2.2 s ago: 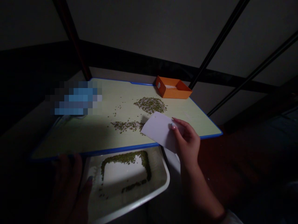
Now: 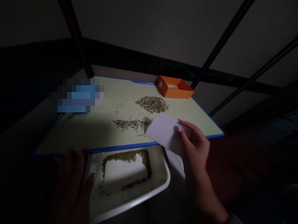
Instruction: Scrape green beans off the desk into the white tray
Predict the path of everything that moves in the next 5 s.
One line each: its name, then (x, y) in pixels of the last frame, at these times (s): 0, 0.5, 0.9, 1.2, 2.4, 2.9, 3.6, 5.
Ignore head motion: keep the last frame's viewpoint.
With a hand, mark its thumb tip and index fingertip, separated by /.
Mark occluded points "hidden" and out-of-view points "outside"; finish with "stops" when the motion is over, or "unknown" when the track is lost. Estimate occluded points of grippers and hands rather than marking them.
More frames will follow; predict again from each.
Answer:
white plastic scraper: (166, 133) (161, 136) (166, 134) (164, 134) (163, 132) (164, 132) (160, 136) (161, 133)
right hand: (178, 130)/(179, 122) (174, 133)/(176, 125) (179, 131)/(181, 124) (177, 131)/(179, 124) (176, 128)/(176, 123) (177, 129)/(177, 123) (174, 132)/(174, 126) (175, 130)/(178, 122)

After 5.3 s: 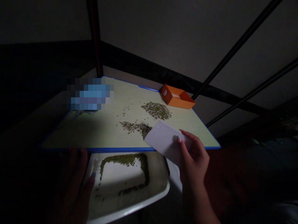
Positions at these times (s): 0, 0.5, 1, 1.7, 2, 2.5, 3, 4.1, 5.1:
white plastic scraper: (166, 141) (164, 141) (171, 141) (170, 139) (166, 140) (170, 139) (169, 139) (160, 136) (146, 134)
small pile of green beans: (136, 128) (135, 127) (135, 127) (136, 128) (135, 128) (136, 128) (136, 128) (133, 127) (126, 126)
right hand: (180, 139)/(182, 132) (178, 141)/(180, 135) (184, 141)/(187, 134) (183, 138)/(185, 133) (180, 139)/(182, 133) (183, 138)/(186, 133) (182, 139)/(185, 132) (173, 133)/(174, 129) (160, 129)/(159, 125)

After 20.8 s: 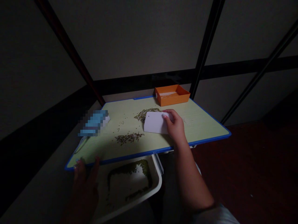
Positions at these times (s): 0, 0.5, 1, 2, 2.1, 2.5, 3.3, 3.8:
white plastic scraper: (157, 123) (158, 123) (155, 125) (157, 129) (157, 128) (156, 129) (156, 130) (157, 131)
left hand: (92, 185)/(96, 160) (89, 189)/(94, 160) (92, 186)/(96, 161) (96, 181)/(102, 161) (96, 181)/(102, 160) (97, 181)/(102, 160) (100, 177)/(102, 160) (102, 177)/(103, 160)
right hand: (165, 116)/(162, 113) (165, 116)/(162, 113) (162, 118)/(159, 114) (164, 120)/(162, 118) (165, 120)/(163, 117) (164, 120)/(162, 118) (165, 122)/(162, 120) (166, 122)/(164, 120)

